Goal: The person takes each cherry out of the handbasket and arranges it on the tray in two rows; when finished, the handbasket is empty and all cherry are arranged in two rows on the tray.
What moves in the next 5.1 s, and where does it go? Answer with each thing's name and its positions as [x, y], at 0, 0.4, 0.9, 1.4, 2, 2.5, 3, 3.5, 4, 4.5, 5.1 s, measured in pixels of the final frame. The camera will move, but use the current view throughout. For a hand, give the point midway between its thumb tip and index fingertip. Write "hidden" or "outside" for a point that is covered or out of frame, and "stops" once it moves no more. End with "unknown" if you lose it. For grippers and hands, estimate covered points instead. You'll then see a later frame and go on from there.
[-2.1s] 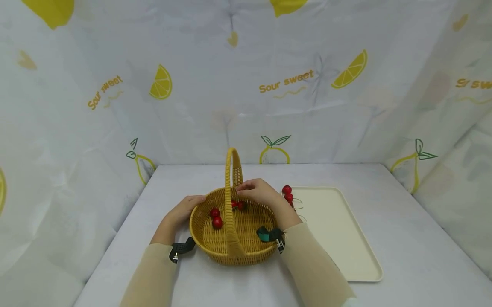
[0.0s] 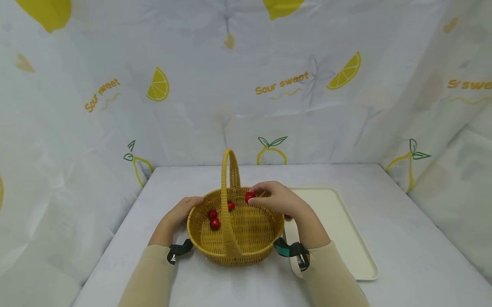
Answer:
red cherry: [250, 197] [272, 198] [297, 204] [295, 221] [289, 223] stops
right hand: [254, 199] [276, 202] [301, 206] [300, 224] [300, 227] [303, 216] [302, 199] [281, 189] [259, 182] [238, 182] [228, 193]

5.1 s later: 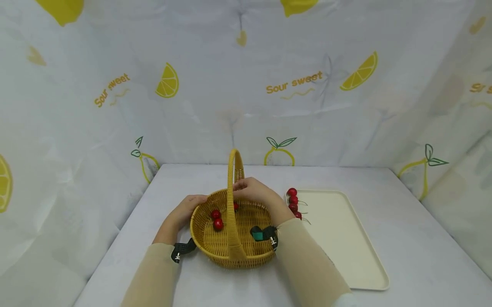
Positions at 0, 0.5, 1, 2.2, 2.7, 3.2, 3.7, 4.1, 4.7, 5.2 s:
red cherry: [235, 206] [236, 207] [237, 207] [249, 195] [269, 198] [302, 212] [302, 238] stops
right hand: [236, 194] [237, 208] [240, 214] [254, 199] [275, 202] [306, 215] [308, 240] [306, 244] [308, 241] [311, 236]

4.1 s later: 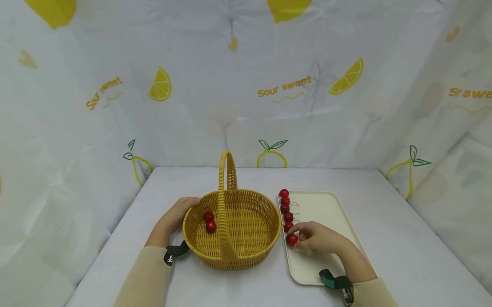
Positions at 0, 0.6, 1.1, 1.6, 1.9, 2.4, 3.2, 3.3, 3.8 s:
right hand: [297, 243] [299, 241] [302, 235] [301, 217] [291, 208] [266, 201] [230, 217] [229, 218] [229, 232]

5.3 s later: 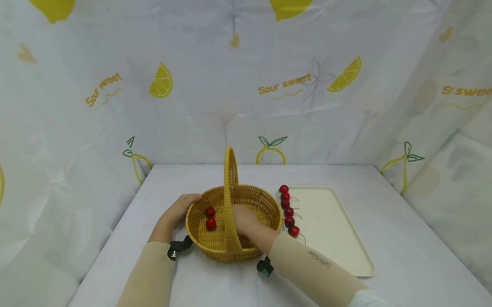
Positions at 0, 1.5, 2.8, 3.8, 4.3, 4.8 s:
red cherry: [211, 223] [254, 204] [297, 238] stops
right hand: [232, 225] [275, 213] [316, 248] [316, 248] [317, 227] [297, 206]

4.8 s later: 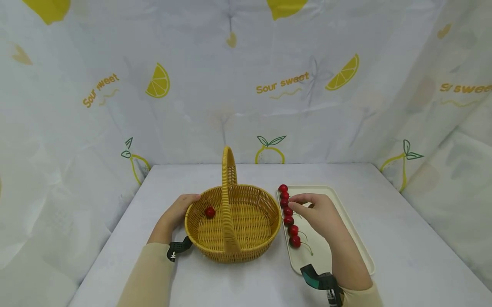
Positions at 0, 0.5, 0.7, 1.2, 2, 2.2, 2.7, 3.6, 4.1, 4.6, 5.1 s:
red cherry: [210, 212] [210, 212] [210, 212] [210, 212] [210, 212] [210, 212] [214, 215] [216, 199] [238, 200] [276, 212] [302, 238]
right hand: [296, 205] [269, 192] [259, 189] [238, 185] [220, 205] [223, 212] [227, 216] [233, 203] [251, 207] [289, 220] [316, 246]

